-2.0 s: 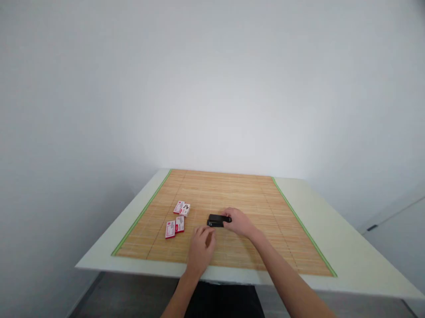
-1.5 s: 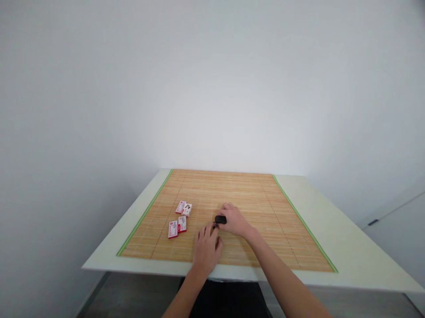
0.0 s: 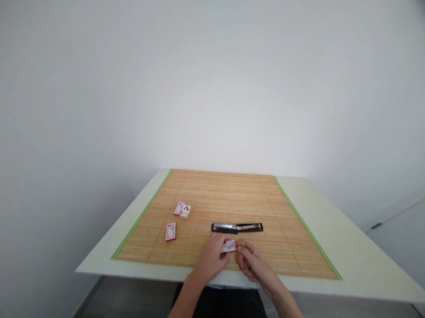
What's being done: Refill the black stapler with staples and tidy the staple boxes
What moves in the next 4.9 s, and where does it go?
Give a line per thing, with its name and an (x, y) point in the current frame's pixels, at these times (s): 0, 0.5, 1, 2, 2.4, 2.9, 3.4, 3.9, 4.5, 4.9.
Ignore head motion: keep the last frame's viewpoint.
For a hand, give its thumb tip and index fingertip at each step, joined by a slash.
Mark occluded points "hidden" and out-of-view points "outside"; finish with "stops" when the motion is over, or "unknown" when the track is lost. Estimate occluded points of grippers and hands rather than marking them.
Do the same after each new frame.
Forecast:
red and white staple box: (228, 246) (235, 247) (237, 245) (235, 247) (232, 245) (237, 247) (234, 248) stops
left hand: (226, 254)/(233, 244) (232, 255)/(234, 236) (221, 251)/(220, 241) (221, 253)/(219, 242) (221, 252)/(220, 241) (219, 253)/(219, 238) (227, 254)/(226, 245) (230, 255)/(230, 241) (221, 239)/(218, 231) (222, 241)/(219, 233)
right hand: (239, 245)/(236, 248) (251, 242)/(247, 247) (243, 252)/(240, 243) (232, 238)/(232, 241) (234, 240)/(233, 242) (247, 244)/(245, 241) (241, 253)/(238, 246) (240, 255)/(238, 247) (230, 237)/(229, 236) (225, 235)/(225, 232)

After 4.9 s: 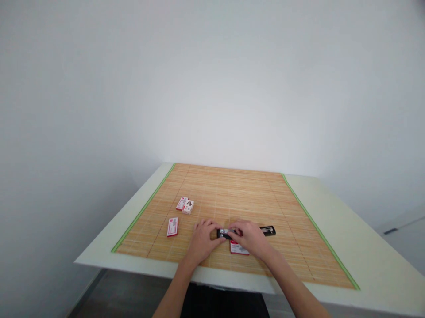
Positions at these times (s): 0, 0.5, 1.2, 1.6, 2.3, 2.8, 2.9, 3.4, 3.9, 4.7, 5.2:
black stapler: (239, 232) (241, 234) (238, 232) (229, 230) (254, 232) (240, 233) stops
red and white staple box: (238, 248) (238, 248) (238, 248) (238, 248) (225, 239) (232, 243) (232, 242) (232, 241) (232, 241) (232, 241) hidden
red and white staple box: (181, 204) (181, 204) (181, 204) (181, 204) (181, 204) (181, 204) (181, 204) (181, 204) (181, 204) (226, 237) (233, 243)
left hand: (226, 239)/(224, 231) (226, 239)/(223, 231) (226, 240)/(223, 231) (225, 238)/(222, 230) (232, 247)/(232, 231) (242, 260)/(236, 237) (241, 260)/(236, 236) (197, 238)/(193, 214) (186, 230)/(185, 215) (225, 248)/(227, 227) (236, 259)/(238, 235)
right hand: (230, 233)/(230, 230) (238, 239)/(236, 232) (253, 227)/(251, 223) (230, 234)/(227, 230) (255, 234)/(254, 232) (242, 238)/(239, 235) (241, 238)/(238, 235) (248, 237)/(247, 228) (244, 238)/(243, 231) (243, 239)/(241, 234) (244, 239)/(241, 235)

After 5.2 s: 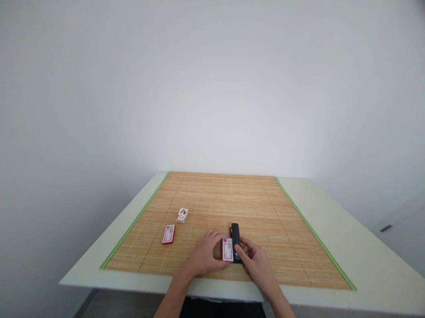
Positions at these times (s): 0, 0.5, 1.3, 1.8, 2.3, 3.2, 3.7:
black stapler: (236, 242) (236, 242) (235, 242) (236, 241) (236, 244) (237, 244) (247, 242)
red and white staple box: (169, 234) (169, 234) (227, 249) (228, 249) (228, 250) (228, 250) (238, 243)
white staple box with a black picture: (182, 216) (182, 216) (182, 216) (182, 216) (184, 215) (226, 231) (236, 229)
left hand: (230, 267)/(232, 242) (196, 253)/(192, 223) (235, 269)/(232, 242) (242, 271)/(233, 243) (183, 209)/(184, 207) (220, 232)/(219, 226) (241, 243)/(232, 230)

